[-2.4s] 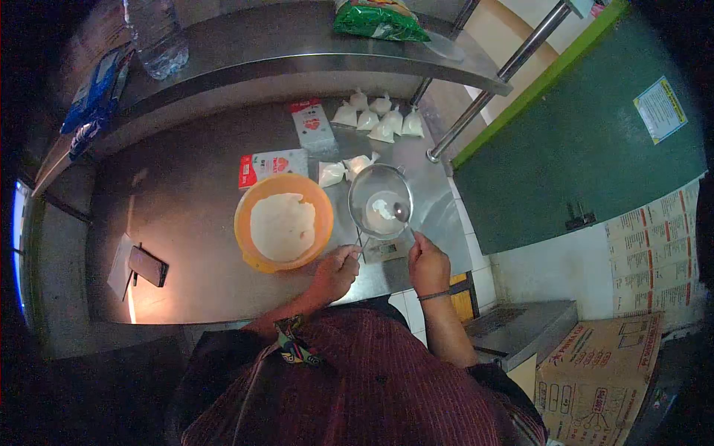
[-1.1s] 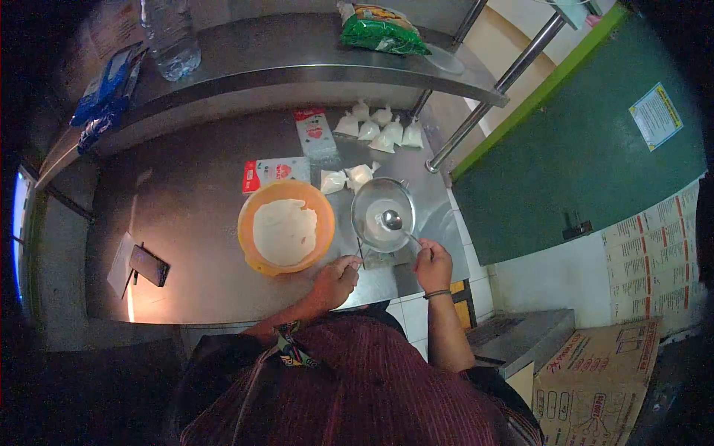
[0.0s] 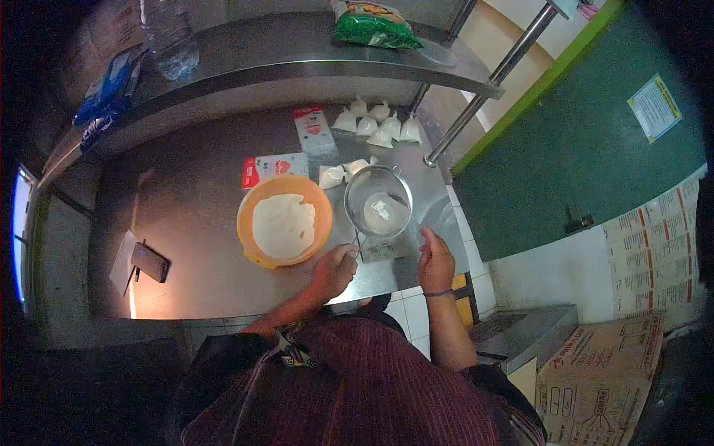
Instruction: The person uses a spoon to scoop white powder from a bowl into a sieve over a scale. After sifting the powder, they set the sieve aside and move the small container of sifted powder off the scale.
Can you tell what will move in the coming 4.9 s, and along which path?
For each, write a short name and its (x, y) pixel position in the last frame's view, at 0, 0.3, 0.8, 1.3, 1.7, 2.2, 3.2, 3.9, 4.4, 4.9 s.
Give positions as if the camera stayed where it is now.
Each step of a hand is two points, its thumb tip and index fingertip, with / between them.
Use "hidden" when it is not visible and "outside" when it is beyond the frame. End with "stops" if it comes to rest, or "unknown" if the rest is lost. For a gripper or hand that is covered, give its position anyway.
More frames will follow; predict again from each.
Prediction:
metal mesh sieve: (378, 202) (381, 201) (379, 200) (376, 201) (374, 201) (376, 205) (291, 196) (275, 216) (268, 198) (270, 207)
metal spoon: (399, 216) (401, 213) (399, 211) (395, 213) (395, 213) (399, 213) (373, 206) (280, 197) (345, 191) (313, 187)
left hand: (353, 251)/(357, 251) (355, 249)/(359, 250) (354, 249)/(357, 249) (351, 249)/(355, 252) (350, 251)/(353, 251) (351, 251)/(355, 253) (279, 261)/(277, 250) (263, 274)/(253, 260) (265, 266)/(259, 253) (260, 271)/(255, 261)
right hand: (425, 244)/(424, 225) (424, 245)/(421, 224) (423, 240)/(417, 222) (420, 242)/(415, 225) (416, 243)/(412, 227) (422, 241)/(418, 226) (398, 233)/(395, 220) (321, 224)/(305, 205) (360, 226)/(358, 212) (339, 219)/(333, 202)

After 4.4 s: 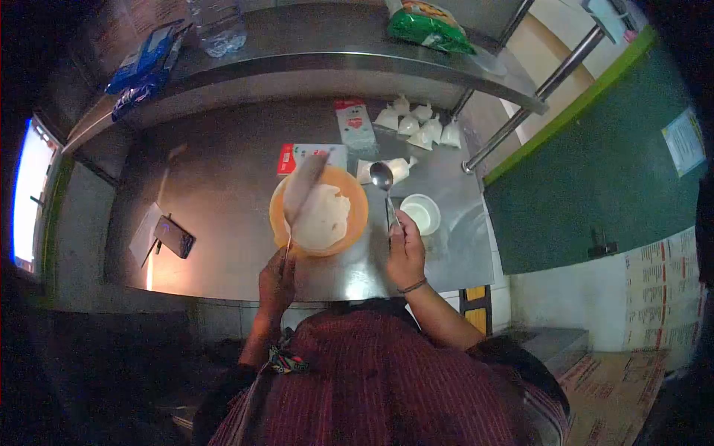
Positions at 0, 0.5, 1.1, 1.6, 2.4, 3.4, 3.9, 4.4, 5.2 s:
metal mesh sieve: (306, 187) (307, 196) (309, 201) (280, 189) (281, 197) (400, 197) (414, 202) stops
metal spoon: (386, 190) (355, 181) (332, 188) (336, 208) (340, 212) (426, 219) (438, 220) (437, 216) (429, 223)
left hand: (295, 255)/(290, 241) (288, 259)/(285, 248) (293, 261)/(287, 247) (274, 256)/(271, 241) (275, 261)/(280, 254) (380, 258)/(377, 263) (396, 262)/(391, 261) (410, 258)/(405, 261) (404, 257)/(398, 261)
right hand: (397, 226)/(396, 212) (378, 218)/(374, 200) (357, 213)/(349, 195) (358, 219)/(354, 210) (362, 220)/(355, 215) (445, 244)/(441, 233) (458, 252)/(456, 229) (453, 251)/(451, 231) (448, 258)/(445, 235)

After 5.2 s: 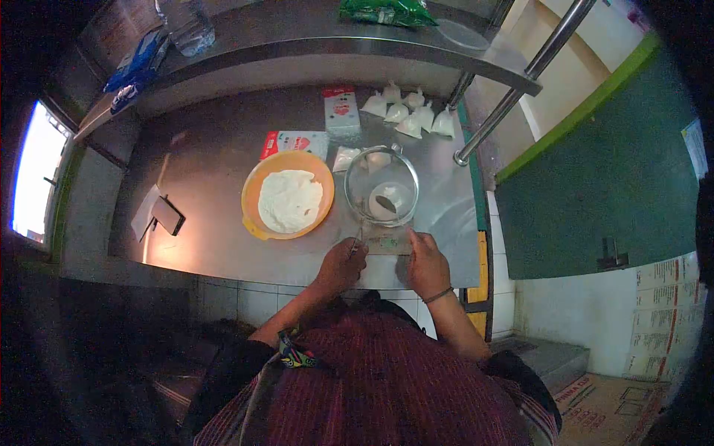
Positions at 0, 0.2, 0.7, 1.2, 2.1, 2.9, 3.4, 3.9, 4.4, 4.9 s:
metal spoon: (394, 212) (404, 202) (394, 211) (404, 202) (401, 208) (401, 208) (406, 207) stops
right hand: (414, 252)/(411, 226) (420, 240)/(419, 216) (415, 250)/(412, 226) (422, 240)/(422, 214) (412, 250)/(417, 220) (415, 250)/(416, 223) (416, 248)/(419, 220) (412, 249)/(420, 220) (431, 221)/(426, 212) (427, 218)/(424, 211)

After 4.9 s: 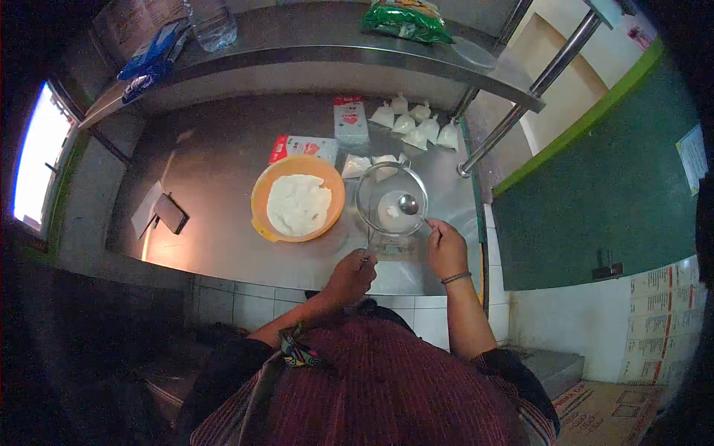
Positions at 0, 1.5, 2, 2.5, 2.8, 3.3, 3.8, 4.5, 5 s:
right hand: (435, 225)/(431, 219) (444, 220)/(439, 216) (436, 226)/(431, 223) (436, 244)/(434, 222) (435, 240)/(437, 218) (437, 237)/(437, 223) (431, 239)/(432, 224) (436, 227)/(432, 222) (432, 233)/(431, 220)

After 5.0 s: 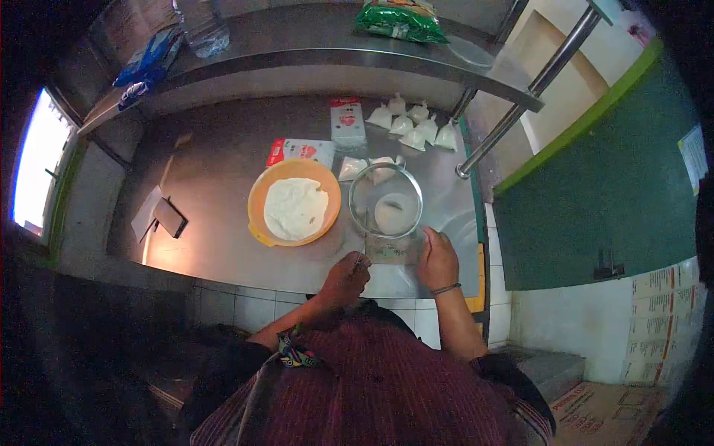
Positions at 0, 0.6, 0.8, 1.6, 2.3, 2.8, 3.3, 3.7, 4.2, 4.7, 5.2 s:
metal mesh sieve: (386, 201) (386, 199) (391, 197) (390, 201) (387, 204) (389, 201) (366, 202) (361, 218) (353, 222) (357, 219) (347, 220)
metal spoon: (405, 214) (403, 213) (401, 215) (411, 214) (411, 213) (416, 212) (366, 195) (285, 210) (279, 212) (280, 202) (296, 203)
left hand: (367, 268)/(366, 264) (366, 258)/(365, 261) (368, 259)/(367, 262) (369, 262)/(366, 260) (368, 269)/(359, 268) (366, 264)/(359, 263) (339, 262)/(335, 266) (323, 278)/(320, 279) (315, 277)/(310, 275) stops
right hand: (428, 238)/(427, 224) (427, 238)/(425, 228) (426, 238)/(423, 229) (433, 229)/(433, 226) (435, 236)/(436, 231) (435, 237)/(436, 232) (397, 222)/(394, 216) (305, 205)/(307, 202) (299, 206)/(302, 207) (304, 204)/(306, 201) (330, 208)/(326, 207)

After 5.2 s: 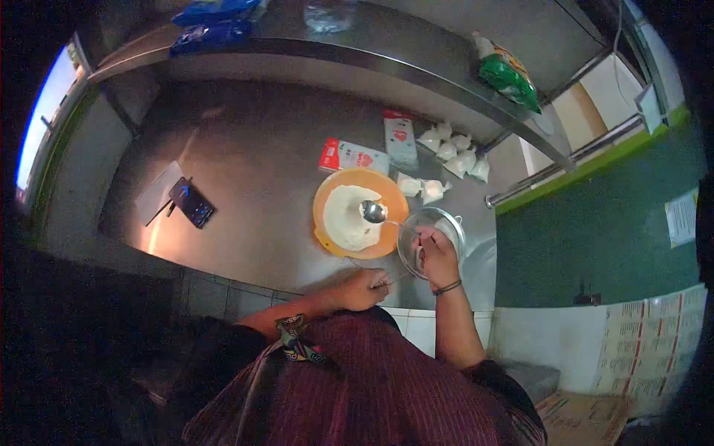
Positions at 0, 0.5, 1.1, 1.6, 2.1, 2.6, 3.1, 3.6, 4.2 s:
metal mesh sieve: (431, 241) (453, 230) (459, 228) (461, 222) (455, 219) (460, 221) (460, 220) (452, 216) (394, 205)
metal spoon: (385, 217) (473, 242) (484, 243) (484, 236) (479, 234) (486, 234) (481, 236) (464, 236) (413, 224)
left hand: (391, 288)/(386, 287) (419, 268)/(412, 268) (422, 272)/(416, 265) (429, 269)/(424, 263) (422, 267)/(415, 265) (431, 268)/(422, 268) (430, 267)/(421, 266) (423, 269)/(417, 273) (381, 265)/(377, 271)
right hand: (423, 230)/(416, 227) (490, 268)/(488, 262) (500, 266)/(499, 259) (499, 258)/(500, 251) (492, 261)/(493, 252) (503, 259)/(501, 252) (498, 258)/(497, 252) (475, 259)/(470, 251) (414, 264)/(411, 243)

